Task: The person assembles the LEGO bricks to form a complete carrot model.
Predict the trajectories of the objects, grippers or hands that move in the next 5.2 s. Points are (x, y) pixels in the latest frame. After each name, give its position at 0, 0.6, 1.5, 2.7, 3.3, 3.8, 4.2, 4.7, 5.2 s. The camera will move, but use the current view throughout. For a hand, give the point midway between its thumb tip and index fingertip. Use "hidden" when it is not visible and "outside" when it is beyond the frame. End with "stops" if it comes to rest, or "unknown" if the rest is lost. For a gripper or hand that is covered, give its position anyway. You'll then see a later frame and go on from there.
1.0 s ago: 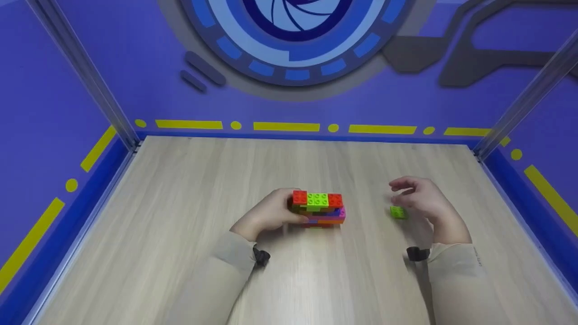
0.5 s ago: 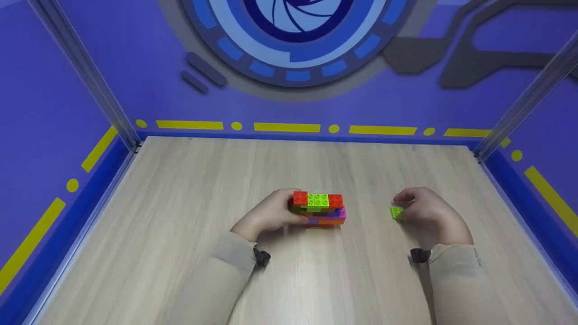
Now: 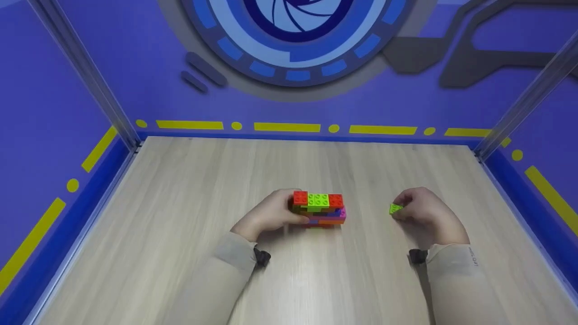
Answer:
small lime green LEGO brick: (396, 209) (385, 193) (363, 187) (344, 197) (343, 197) (343, 198) (344, 199) (344, 198) (340, 179)
left hand: (314, 213) (314, 213) (314, 213) (314, 213) (314, 213) (314, 213) (314, 214) (300, 216) (299, 207)
right hand: (395, 215) (385, 197) (363, 192) (344, 202) (342, 202) (342, 203) (344, 207) (342, 214) (344, 207)

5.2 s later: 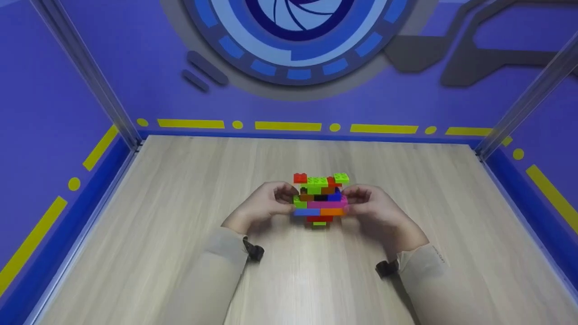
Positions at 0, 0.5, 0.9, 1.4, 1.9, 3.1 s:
multicolored LEGO carrot model: (320, 200) (321, 189) (321, 184) (322, 186) (322, 185) (319, 192)
small lime green LEGO brick: (341, 178) (342, 167) (341, 162) (339, 164) (338, 164) (334, 174)
left hand: (300, 205) (300, 192) (300, 187) (303, 191) (304, 191) (301, 197)
right hand: (345, 206) (347, 195) (347, 191) (348, 191) (349, 191) (344, 198)

